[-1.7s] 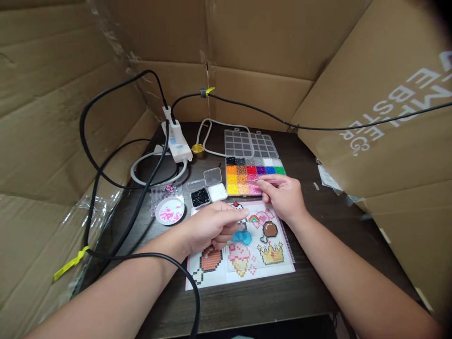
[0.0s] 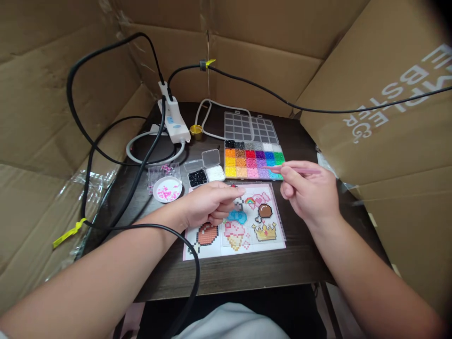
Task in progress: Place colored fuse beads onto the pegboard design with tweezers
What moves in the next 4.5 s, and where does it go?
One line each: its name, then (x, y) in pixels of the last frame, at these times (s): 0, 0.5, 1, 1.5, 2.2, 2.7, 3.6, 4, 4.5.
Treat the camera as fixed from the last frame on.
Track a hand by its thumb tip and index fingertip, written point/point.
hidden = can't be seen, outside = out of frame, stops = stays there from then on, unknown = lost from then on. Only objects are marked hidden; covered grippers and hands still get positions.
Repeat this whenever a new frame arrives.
pink tweezers: (290, 169) (292, 219) (290, 222) (291, 222) (300, 194) (260, 163) (257, 168) stops
left hand: (253, 191)/(220, 200) (249, 189)/(219, 200) (249, 189)/(219, 200) (250, 190)/(219, 200) (245, 186)/(218, 197) (243, 182)/(217, 196) (242, 179)/(221, 198) (238, 173)/(229, 184) (239, 175)/(233, 185)
right hand: (279, 168)/(280, 169) (284, 217)/(281, 217) (279, 221)/(275, 218) (279, 222)/(276, 218) (290, 193)/(289, 190) (249, 160)/(249, 161) (250, 165)/(250, 169) stops

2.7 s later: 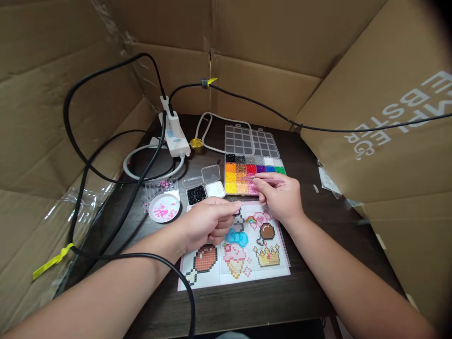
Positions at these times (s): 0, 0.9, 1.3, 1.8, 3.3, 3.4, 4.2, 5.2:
pink tweezers: (262, 181) (260, 186) (260, 187) (260, 186) (261, 185) (261, 185) (269, 186) (293, 240)
left hand: (245, 203)/(218, 219) (245, 201)/(222, 221) (240, 196)/(231, 206) (241, 196)/(234, 206) stops
right hand: (251, 178)/(251, 178) (252, 183)/(252, 187) (252, 183)/(252, 186) (253, 184)/(252, 186) (254, 183)/(255, 184) (254, 183)/(255, 184) (260, 183)/(259, 183) (281, 239)/(277, 238)

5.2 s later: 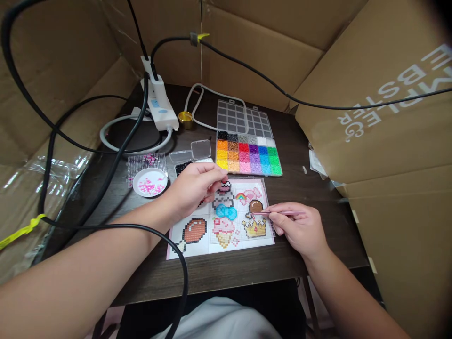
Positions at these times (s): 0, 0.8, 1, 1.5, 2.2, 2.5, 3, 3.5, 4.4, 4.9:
pink tweezers: (278, 214) (251, 158) (251, 162) (249, 155) stops
right hand: (267, 213)/(264, 213) (246, 157)/(245, 160) (243, 160)/(240, 163) (240, 153)/(240, 156) stops

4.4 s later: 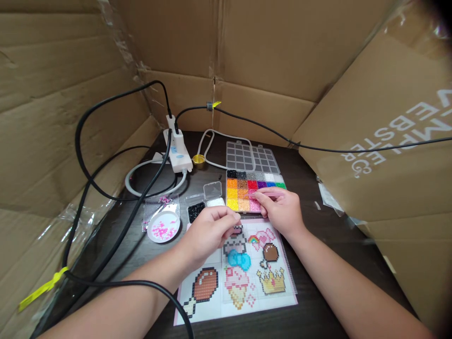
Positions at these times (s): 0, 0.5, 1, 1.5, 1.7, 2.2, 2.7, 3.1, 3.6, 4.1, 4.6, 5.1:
pink tweezers: (261, 194) (261, 195) (260, 195) (261, 195) (261, 195) (261, 195) (261, 195) (261, 195) (261, 195) (270, 194) (272, 197) (263, 196)
right hand: (251, 192)/(253, 195) (251, 192)/(253, 195) (252, 192)/(253, 195) (252, 191)/(253, 195) (251, 192)/(252, 195) (252, 192)/(253, 195) (251, 192)/(252, 194) (252, 192)/(252, 195) (251, 192)/(252, 194) (260, 192)/(259, 194) (260, 194)/(260, 196) (255, 193)/(255, 195)

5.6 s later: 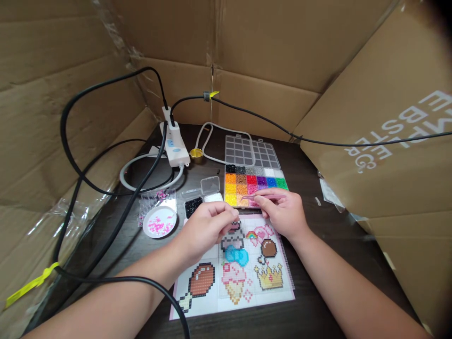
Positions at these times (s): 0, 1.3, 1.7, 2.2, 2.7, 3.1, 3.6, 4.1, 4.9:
pink tweezers: (261, 197) (261, 197) (260, 198) (261, 197) (262, 197) (262, 197) (270, 195) (311, 247) (302, 266)
right hand: (254, 195)/(253, 197) (253, 196)/(252, 197) (253, 195)/(252, 196) (253, 195)/(252, 196) (254, 195)/(254, 197) (254, 195)/(253, 197) (259, 193)/(258, 195) (298, 243)/(293, 240) (289, 261)/(283, 259)

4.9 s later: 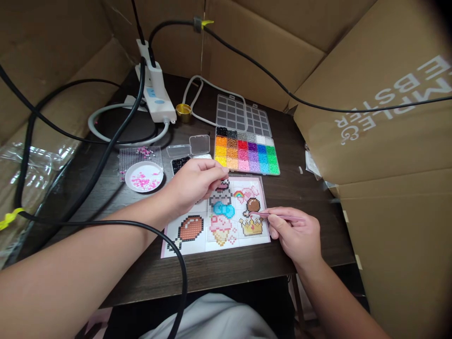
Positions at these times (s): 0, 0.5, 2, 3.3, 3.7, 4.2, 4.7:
pink tweezers: (278, 217) (278, 217) (248, 154) (261, 151) (295, 193) (280, 219) (278, 219)
right hand: (268, 213)/(263, 213) (268, 215)/(264, 213) (240, 151)/(238, 152) (249, 146)/(247, 149) (284, 187)/(281, 188) (270, 215)/(264, 214) (268, 216)/(262, 215)

